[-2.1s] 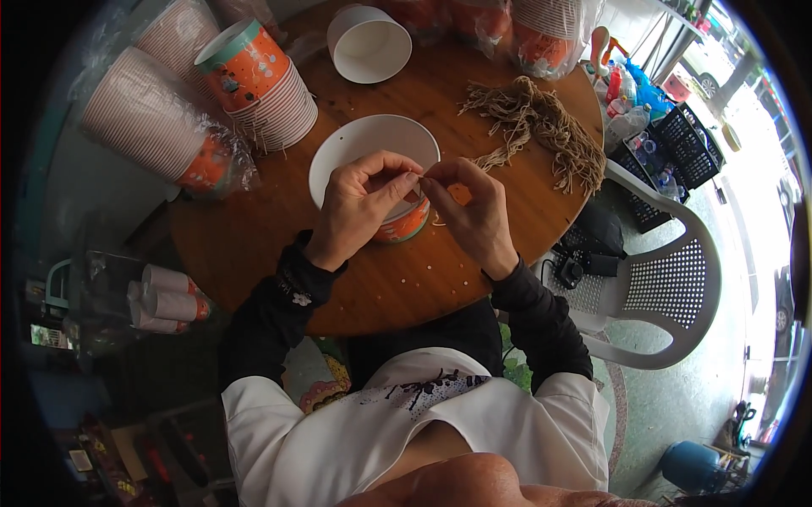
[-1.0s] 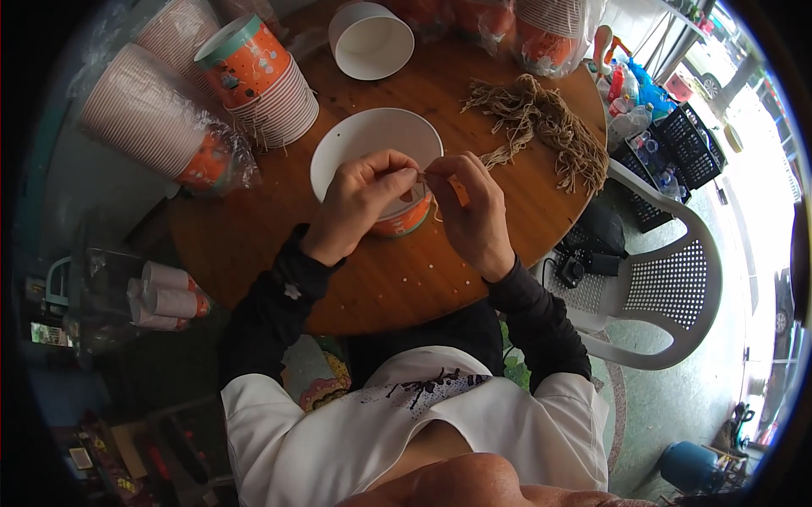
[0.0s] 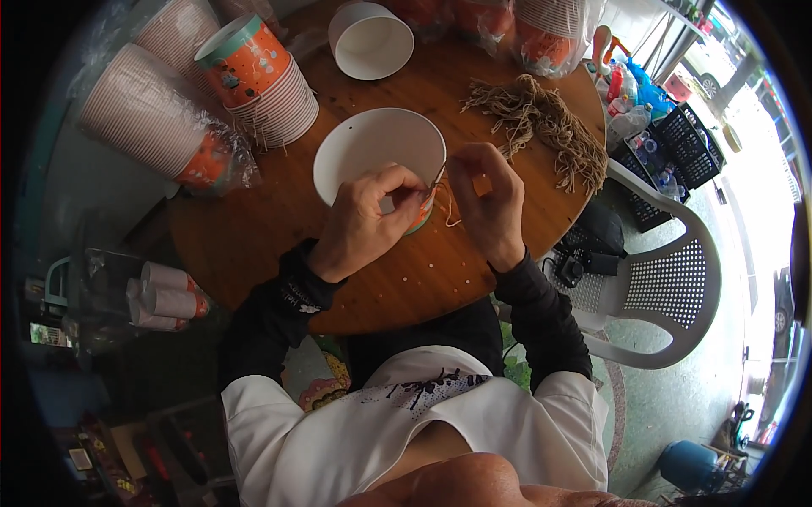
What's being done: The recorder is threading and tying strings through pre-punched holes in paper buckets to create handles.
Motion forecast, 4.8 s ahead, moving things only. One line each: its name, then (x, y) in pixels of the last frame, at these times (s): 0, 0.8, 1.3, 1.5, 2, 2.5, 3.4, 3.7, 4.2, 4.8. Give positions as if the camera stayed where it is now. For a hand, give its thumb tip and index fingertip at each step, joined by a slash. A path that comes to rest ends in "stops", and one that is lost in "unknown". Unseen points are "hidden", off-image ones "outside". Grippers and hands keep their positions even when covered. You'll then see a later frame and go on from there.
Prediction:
orange Halloween paper bucket: (381, 166) (380, 167) (381, 164) (389, 170) (381, 193) (356, 174) (356, 174) (356, 174) (356, 174) (341, 183)
piece of twine: (439, 185) (433, 192) (446, 202) (463, 187) (432, 194) (359, 214) (363, 228) (383, 214) (392, 208) (392, 140)
left hand: (419, 194)/(422, 188) (414, 193)/(421, 182) (419, 206)/(419, 200) (414, 219)/(415, 214) (308, 214)/(325, 211) (388, 246)/(415, 234) (408, 242)/(399, 261) (402, 229)/(389, 237) (397, 227)/(384, 223) (353, 238)/(355, 215)
right hand: (454, 167)/(459, 159) (448, 185)/(448, 180) (483, 160)/(491, 146) (547, 129)/(557, 118) (574, 137)/(556, 126) (484, 175)/(462, 170) (435, 230)/(421, 231) (416, 239)/(417, 231) (415, 224)/(417, 215) (463, 170)/(456, 168)

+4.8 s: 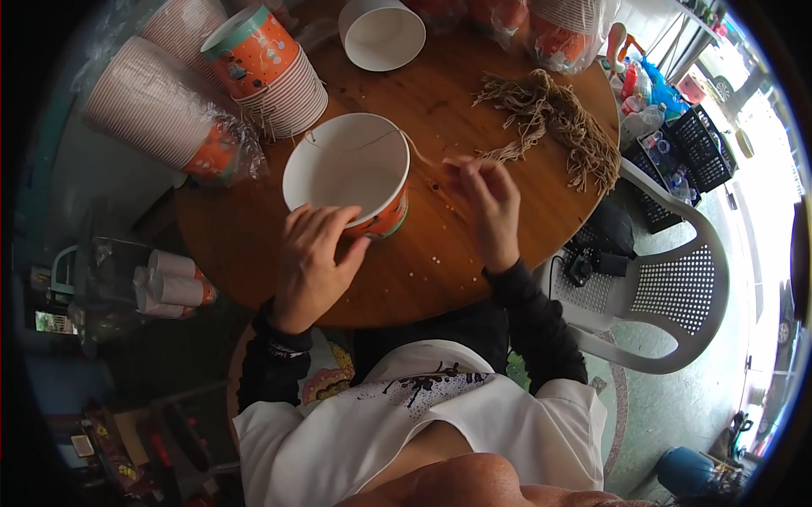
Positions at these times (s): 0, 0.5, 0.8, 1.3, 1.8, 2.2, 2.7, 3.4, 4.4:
orange Halloween paper bucket: (348, 176) (344, 183) (344, 182) (349, 179) (370, 178) (373, 167) (366, 170) (370, 174) (397, 181)
piece of twine: (401, 133) (393, 149) (394, 150) (407, 143) (369, 161) (376, 156) (359, 162) (366, 160) (388, 172)
left hand: (359, 232)/(361, 209) (363, 222)/(368, 196) (365, 222)/(369, 195) (375, 226)/(384, 204) (379, 238)/(388, 225) (365, 209)/(361, 184) (361, 221)/(358, 202) (364, 207)/(361, 206) (383, 223)/(384, 214)
right hand: (473, 166)/(466, 163) (406, 215)/(405, 214) (402, 215)/(404, 213) (398, 219)/(404, 212) (415, 203)/(412, 181) (380, 224)/(384, 204) (376, 211)/(368, 200) (400, 216)/(374, 196) (418, 211)/(420, 200)

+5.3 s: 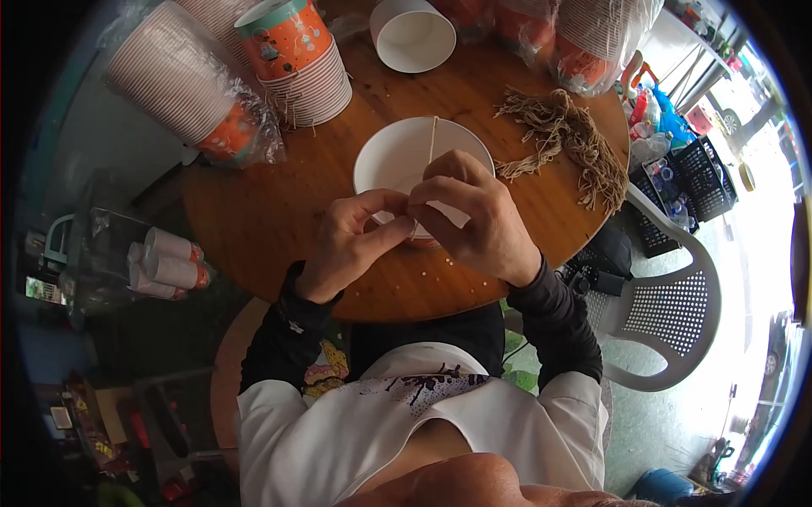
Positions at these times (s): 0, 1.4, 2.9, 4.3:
piece of twine: (431, 150) (440, 166) (429, 182) (452, 203)
left hand: (408, 212)/(416, 207) (407, 211)/(409, 205) (405, 239)/(402, 232) (409, 239)/(410, 232)
right hand: (422, 221)/(418, 204) (431, 217)/(433, 207) (439, 194)/(440, 184) (495, 181)/(489, 164)

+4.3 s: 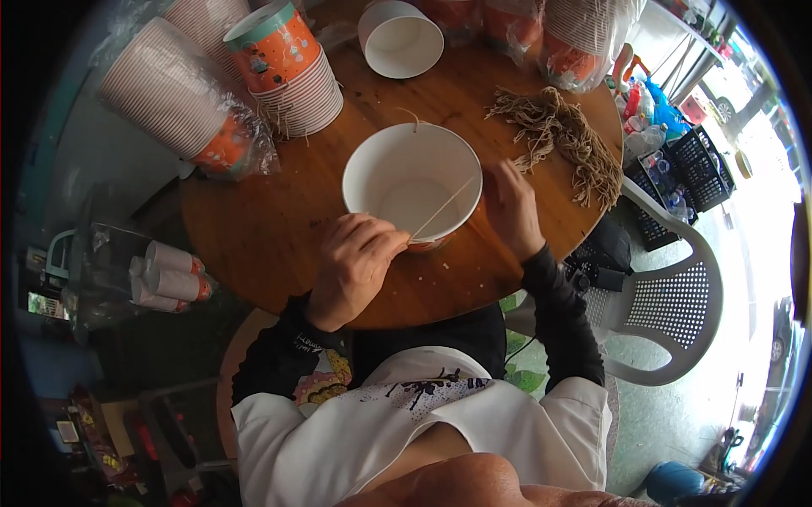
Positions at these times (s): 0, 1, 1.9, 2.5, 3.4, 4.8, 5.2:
orange Halloween paper bucket: (412, 185) (259, 20) (284, 34) (276, 45) stops
orange Halloween paper bucket: (402, 44) (402, 44) (402, 44) (400, 47) (380, 187) (357, 125) (357, 125)
bundle of twine strings: (558, 134) (558, 134) (558, 134) (558, 134) (567, 132) (553, 156) (553, 155)
left hand: (402, 244)/(403, 237) (237, 61)/(241, 63) (297, 50)/(294, 25) (366, 48)/(360, 45) (304, 156)/(308, 135) (463, 196)/(468, 170) (481, 198)/(481, 199)
right hand: (487, 182)/(481, 166) (481, 244)/(477, 233) (485, 246)/(482, 239) (485, 246)/(484, 239) (538, 148)/(535, 141) (509, 190)/(508, 185) (509, 183)/(508, 174)

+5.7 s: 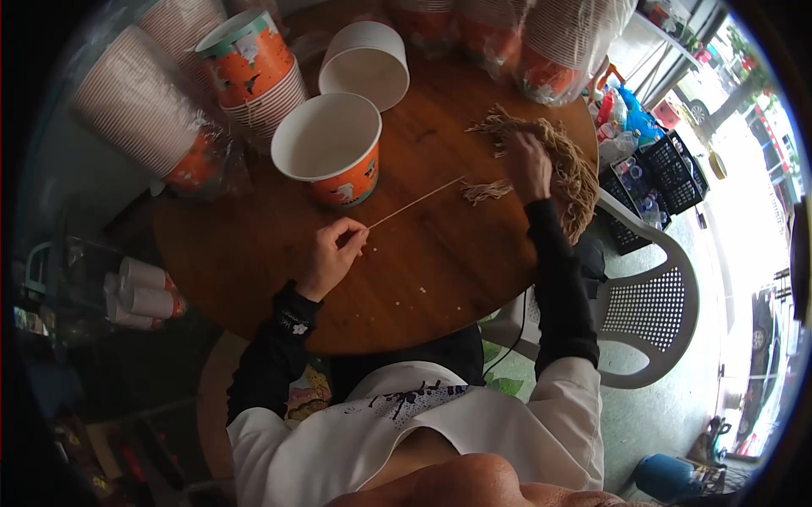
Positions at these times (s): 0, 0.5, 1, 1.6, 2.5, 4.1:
orange Halloween paper bucket: (329, 148) (329, 148) (329, 148) (329, 148) (325, 141) (364, 139)
piece of twine: (416, 203) (465, 175) (452, 177) (455, 177) (485, 171) (442, 162)
bundle of twine strings: (548, 158) (531, 156) stops
left hand: (370, 230)/(369, 233) (374, 219)/(370, 218) (370, 211)/(378, 234) (370, 219)/(369, 217) (375, 163)/(357, 130) (359, 197)/(357, 192)
right hand: (503, 147)/(503, 139) (393, 218)/(390, 209) (387, 225)/(388, 221) (387, 220)/(385, 211) (426, 170)/(424, 174) (386, 175)/(387, 172)

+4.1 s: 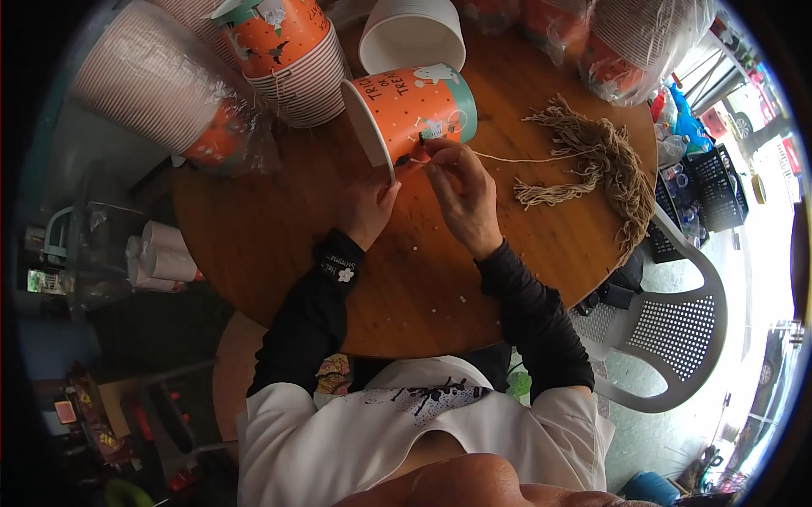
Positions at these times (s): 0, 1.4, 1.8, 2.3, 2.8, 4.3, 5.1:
orange Halloween paper bucket: (409, 117) (401, 120) (430, 123) (434, 122) (412, 117) (384, 125) (329, 128)
piece of twine: (501, 158) (480, 168) (487, 162) (493, 176) (494, 177) (489, 158) (386, 169)
left hand: (400, 183)/(398, 177) (403, 189)/(400, 157) (403, 196)/(405, 181) (399, 173)/(396, 164) (405, 183)/(399, 175) (378, 183)/(381, 177) (348, 170)/(335, 145)
right hand: (435, 166)/(436, 163) (395, 224)/(391, 216) (406, 223)/(399, 208) (421, 182)/(424, 176) (423, 180)/(426, 174) (424, 175)/(424, 162) (422, 181)/(420, 171)

